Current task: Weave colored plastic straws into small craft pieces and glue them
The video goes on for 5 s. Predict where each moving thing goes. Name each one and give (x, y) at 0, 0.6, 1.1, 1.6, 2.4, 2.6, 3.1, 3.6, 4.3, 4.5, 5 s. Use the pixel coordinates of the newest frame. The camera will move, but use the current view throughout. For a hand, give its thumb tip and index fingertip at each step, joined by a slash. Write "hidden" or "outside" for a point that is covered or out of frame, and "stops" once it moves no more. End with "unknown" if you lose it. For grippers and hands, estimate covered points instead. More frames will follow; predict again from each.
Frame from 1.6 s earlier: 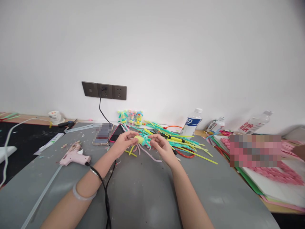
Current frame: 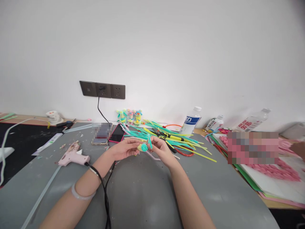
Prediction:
yellow and teal coiled craft piece: (143, 148) (143, 145) (141, 147) (141, 154) (141, 157) (143, 156) (143, 156) (142, 156) (141, 151) (141, 144) (138, 137)
left hand: (140, 144)/(143, 144) (141, 142)/(143, 142) (140, 141)/(141, 146) (143, 147)/(140, 155) (143, 158)/(140, 158) (144, 160)/(144, 158) (143, 158)/(146, 157) (142, 158)/(147, 157) (141, 150)/(142, 148) (140, 147)/(140, 143) (136, 139)/(136, 136)
right hand: (147, 145)/(149, 147) (147, 143)/(149, 145) (146, 146)/(146, 149) (145, 150)/(147, 151) (145, 155)/(147, 155) (147, 157)/(148, 156) (149, 159)/(150, 158) (150, 164)/(150, 163) (150, 155)/(150, 154) (151, 144)/(150, 144) (146, 143)/(146, 142)

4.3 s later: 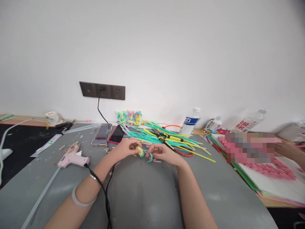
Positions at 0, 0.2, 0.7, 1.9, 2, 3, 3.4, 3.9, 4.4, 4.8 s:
yellow and teal coiled craft piece: (141, 152) (141, 145) (138, 138) (139, 138) (138, 136) (138, 138) (140, 140) (142, 140) (141, 143) (142, 150)
left hand: (141, 151)/(142, 149) (140, 147)/(140, 144) (136, 140)/(136, 137) (140, 141)/(141, 139) (139, 140)/(138, 137) (141, 140)/(139, 138) (142, 141)/(137, 141) (141, 139)/(140, 140) (140, 140)/(140, 141) (141, 147)/(141, 148)
right hand: (150, 156)/(150, 154) (150, 145)/(149, 145) (146, 143)/(146, 143) (143, 145)/(145, 148) (146, 143)/(148, 148) (147, 142)/(146, 150) (143, 144)/(144, 150) (145, 143)/(147, 149) (146, 145)/(148, 148) (147, 145)/(144, 146)

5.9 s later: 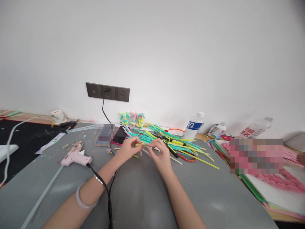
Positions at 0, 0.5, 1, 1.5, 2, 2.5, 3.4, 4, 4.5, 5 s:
yellow and teal coiled craft piece: (141, 145) (141, 141) (141, 140) (143, 143) (146, 144) (147, 147) (145, 145) (145, 145) (145, 144) (148, 149)
left hand: (144, 145)/(141, 147) (143, 142)/(139, 144) (142, 142)/(137, 143) (145, 144)/(142, 142) (146, 146)/(143, 143) (147, 146)/(149, 146) (145, 142)/(147, 140) (145, 142)/(144, 141) (144, 142)/(144, 141) (145, 145)/(146, 147)
right hand: (148, 146)/(147, 148) (147, 146)/(147, 149) (145, 146)/(146, 149) (149, 144)/(150, 147) (153, 142)/(153, 145) (156, 140)/(155, 143) (152, 143)/(152, 143) (152, 142)/(153, 143) (152, 143)/(153, 143) (156, 142)/(157, 142)

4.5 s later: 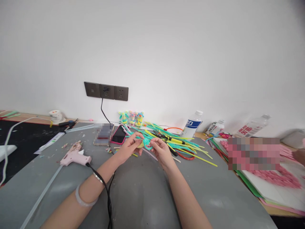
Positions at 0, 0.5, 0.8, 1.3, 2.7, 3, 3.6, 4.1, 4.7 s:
yellow and teal coiled craft piece: (144, 143) (147, 148) (148, 152) (144, 150) (143, 139) (143, 140) (145, 147) (146, 151) (148, 145)
left hand: (143, 140)/(143, 140) (144, 144)/(145, 145) (147, 147)/(148, 149) (147, 147)/(146, 148) (142, 138)/(143, 135) (143, 139)/(143, 133) (145, 144)/(147, 145) (147, 147)/(148, 154) (142, 140)/(141, 142)
right hand: (151, 142)/(152, 142) (155, 140)/(156, 141) (154, 141)/(156, 141) (148, 143)/(151, 144) (146, 142)/(147, 145) (146, 143)/(147, 145) (148, 150)/(149, 148) (147, 154)/(146, 149) (152, 141)/(154, 145)

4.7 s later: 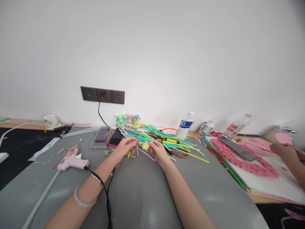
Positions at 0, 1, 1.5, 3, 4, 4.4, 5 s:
yellow and teal coiled craft piece: (145, 146) (142, 147) (141, 144) (140, 144) (138, 143) (138, 142) (136, 139)
left hand: (140, 141)/(139, 143) (145, 153)/(142, 143) (143, 148)/(143, 142) (142, 148)/(144, 139) (138, 145)/(142, 142) (139, 145)/(141, 141) (137, 137)/(137, 138)
right hand: (149, 142)/(151, 145) (144, 143)/(149, 148) (144, 143)/(146, 148) (144, 143)/(145, 146) (143, 143)/(143, 149) (149, 139)/(145, 144) (150, 139)/(148, 142)

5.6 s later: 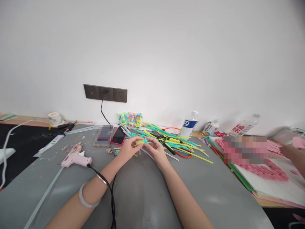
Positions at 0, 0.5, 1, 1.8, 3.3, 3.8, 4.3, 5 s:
yellow and teal coiled craft piece: (141, 142) (138, 140) (137, 142) hidden (134, 138) stops
pink hot glue gun: (74, 158) (74, 158) (70, 157) (132, 124) (155, 142) (154, 143) stops
left hand: (143, 144)/(144, 141) (139, 142)/(142, 139) (139, 144)/(141, 141) (134, 136)/(133, 133) (138, 139)/(138, 137) stops
right hand: (145, 144)/(145, 138) (154, 140)/(153, 137) (70, 172)/(77, 153) (142, 130)/(133, 136) (155, 148)/(149, 150) (152, 149)/(148, 151) stops

